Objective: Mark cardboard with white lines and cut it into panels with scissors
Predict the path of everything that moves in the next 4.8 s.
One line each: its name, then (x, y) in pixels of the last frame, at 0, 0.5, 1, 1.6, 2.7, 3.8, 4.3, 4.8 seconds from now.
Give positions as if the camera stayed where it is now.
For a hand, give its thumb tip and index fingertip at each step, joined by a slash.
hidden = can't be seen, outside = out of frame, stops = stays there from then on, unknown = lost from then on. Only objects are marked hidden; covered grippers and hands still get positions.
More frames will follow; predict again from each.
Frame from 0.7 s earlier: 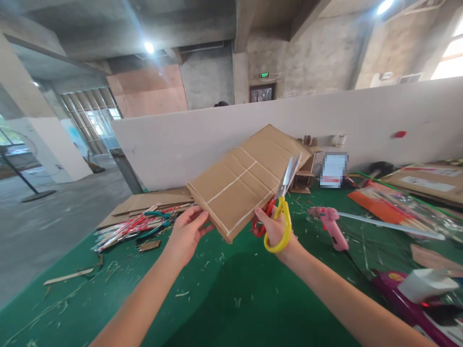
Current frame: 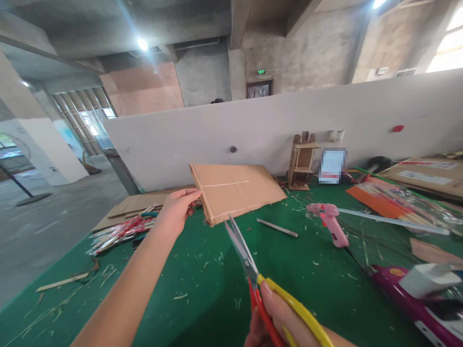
scissors with yellow and red handles: (259, 284) (249, 285) (239, 262) (239, 261) (239, 261) (236, 256) (240, 253) (237, 252)
left hand: (203, 193)/(200, 192) (201, 192)/(198, 192) (205, 195)/(201, 193) (202, 194)/(199, 191) (206, 195)/(203, 193) (203, 192)/(198, 201) stops
right hand: (262, 277)/(256, 337) (252, 278)/(248, 341) (236, 256)/(232, 294) (239, 258)/(235, 292) (236, 260)/(246, 307) (229, 257)/(246, 294) (237, 252)/(246, 289) (232, 250)/(250, 287)

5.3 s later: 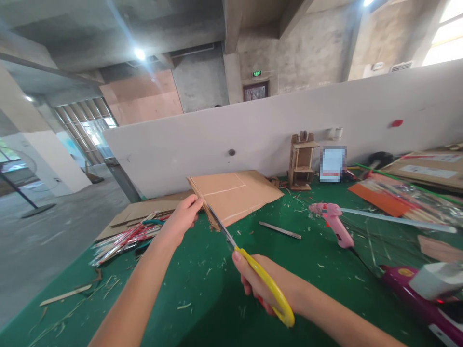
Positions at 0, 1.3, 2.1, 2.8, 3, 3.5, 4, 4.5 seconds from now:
scissors with yellow and red handles: (239, 252) (234, 250) (229, 247) (230, 246) (234, 235) (282, 224) (294, 231) (294, 232)
cardboard sheet with white lines: (234, 196) (234, 196) (234, 196) (236, 196) (248, 204) (252, 214) (252, 214) (253, 209)
narrow cardboard strip: hidden hidden hidden hidden (208, 209) (212, 197) (250, 178) hidden
left hand: (206, 200)/(201, 209) (205, 201)/(202, 209) (204, 201)/(200, 209) (206, 202)/(200, 209) (209, 204)/(204, 211) (208, 209)/(205, 207) (246, 187)/(243, 180) (241, 191)/(238, 189)
right hand: (234, 253)/(246, 285) (229, 249)/(246, 280) (223, 247)/(239, 281) (223, 243)/(238, 278) (226, 237)/(242, 263) (270, 225)/(279, 255) (281, 229)/(285, 256) (282, 229)/(284, 256)

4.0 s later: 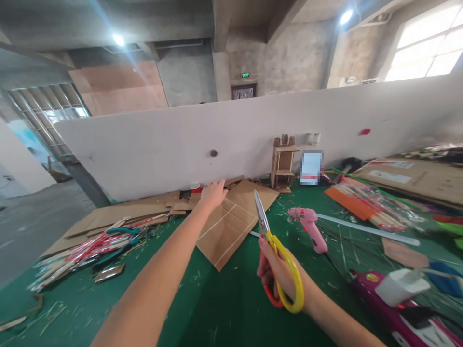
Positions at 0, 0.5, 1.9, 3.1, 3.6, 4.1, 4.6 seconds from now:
scissors with yellow and red handles: (271, 241) (271, 242) (259, 253) (262, 254) (266, 253) stops
cardboard sheet with white lines: (231, 220) (231, 216) (191, 198) (190, 213) (197, 212) (198, 213) (201, 216)
left hand: (226, 191)/(224, 183) (221, 195)/(219, 193) (150, 195)/(151, 197) (152, 205)/(151, 211) (156, 206)/(156, 209) (158, 208)/(156, 209) (161, 210)/(157, 217)
right hand: (258, 239)/(261, 268) (258, 239)/(260, 269) (256, 270)/(267, 270) (259, 270)/(272, 273) (259, 265)/(276, 275) (258, 266)/(277, 275) (259, 267)/(273, 272)

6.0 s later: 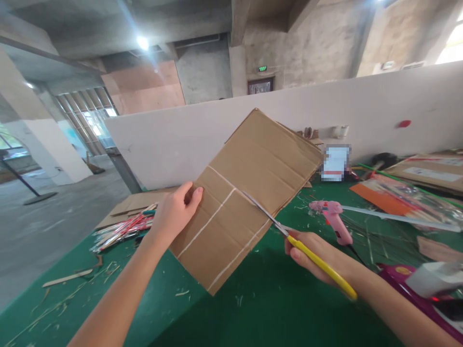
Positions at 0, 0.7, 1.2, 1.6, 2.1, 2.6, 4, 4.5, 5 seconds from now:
cardboard sheet with white lines: (242, 196) (245, 197) (245, 191) (247, 192) (247, 193) (249, 192) (238, 206) (240, 203) (250, 187)
left hand: (199, 192)/(193, 202) (203, 194)/(198, 199) (198, 190)/(194, 194) (199, 191)/(194, 192) (200, 193)/(194, 194) (202, 194)/(196, 195) (200, 195)/(191, 204) (200, 195)/(190, 203) (197, 191)/(185, 199)
right hand: (288, 250)/(292, 258) (284, 248)/(299, 259) (288, 258)/(294, 260) (282, 248)/(295, 261) (282, 250)/(292, 260) (283, 251)/(296, 258) (282, 256)/(295, 268) (281, 256)/(292, 268) (283, 251)/(302, 263)

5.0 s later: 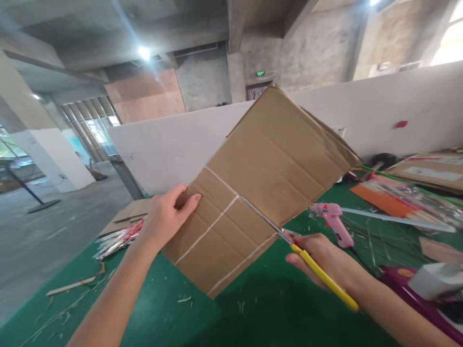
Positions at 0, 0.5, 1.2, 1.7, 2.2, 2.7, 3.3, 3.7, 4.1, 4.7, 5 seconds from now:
scissors with yellow and red handles: (293, 246) (279, 241) (286, 232) (303, 226) (314, 215) (288, 232) (282, 240) (282, 241) (281, 241) (282, 243) (282, 246)
cardboard sheet with white lines: (249, 192) (236, 197) (213, 172) (228, 201) (220, 209) (195, 183) (221, 182) (222, 183) (222, 184) (225, 181) (226, 177)
left hand: (197, 197)/(186, 204) (192, 193)/(189, 201) (193, 192)/(187, 190) (238, 232)/(232, 229) (151, 223)/(160, 217) (168, 221)/(170, 212) (188, 228)/(188, 218) (189, 230)/(189, 220) (191, 232)/(191, 221) (189, 233)/(188, 222) (190, 236)/(186, 223)
right hand: (283, 254)/(303, 266) (274, 260)/(290, 263) (279, 232)/(269, 244) (275, 231)/(276, 228) (284, 226)/(293, 231) (283, 243)/(293, 251) (275, 252)/(279, 258) (277, 251)/(279, 258) (273, 247)/(291, 262) (274, 250)/(291, 262) (276, 257)/(285, 260)

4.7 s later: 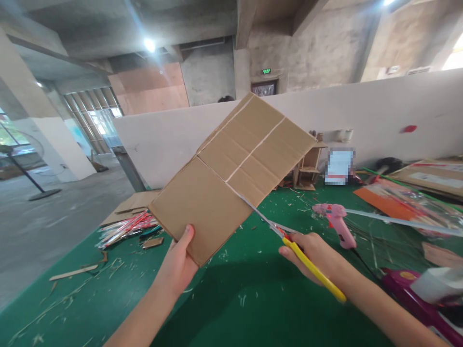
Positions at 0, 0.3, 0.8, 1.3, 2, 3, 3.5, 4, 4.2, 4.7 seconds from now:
scissors with yellow and red handles: (285, 240) (286, 243) (288, 243) (288, 242) (290, 242) (281, 252) (274, 258) (273, 265) (270, 271) (280, 251)
cardboard sheet with white lines: (230, 176) (231, 173) (239, 173) (237, 175) (245, 183) (232, 201) (226, 206) (225, 213) (225, 219) (213, 187)
plain cardboard panel: hidden hidden hidden hidden hidden hidden (189, 261) (174, 270) stops
left hand: (193, 227)/(191, 215) (194, 229)/(190, 217) (196, 231)/(192, 218) (197, 234)/(193, 221) (204, 236)/(200, 225) (196, 256)/(189, 245) (178, 268)/(172, 262) unknown
right hand: (277, 247)/(294, 259) (279, 254)/(287, 257) (280, 248)/(294, 259) (279, 246)/(294, 259) (283, 248)/(292, 258) (273, 253)/(292, 268) (266, 263)/(291, 287) (266, 275)/(293, 293) (264, 284)/(291, 297) (277, 269)/(277, 267)

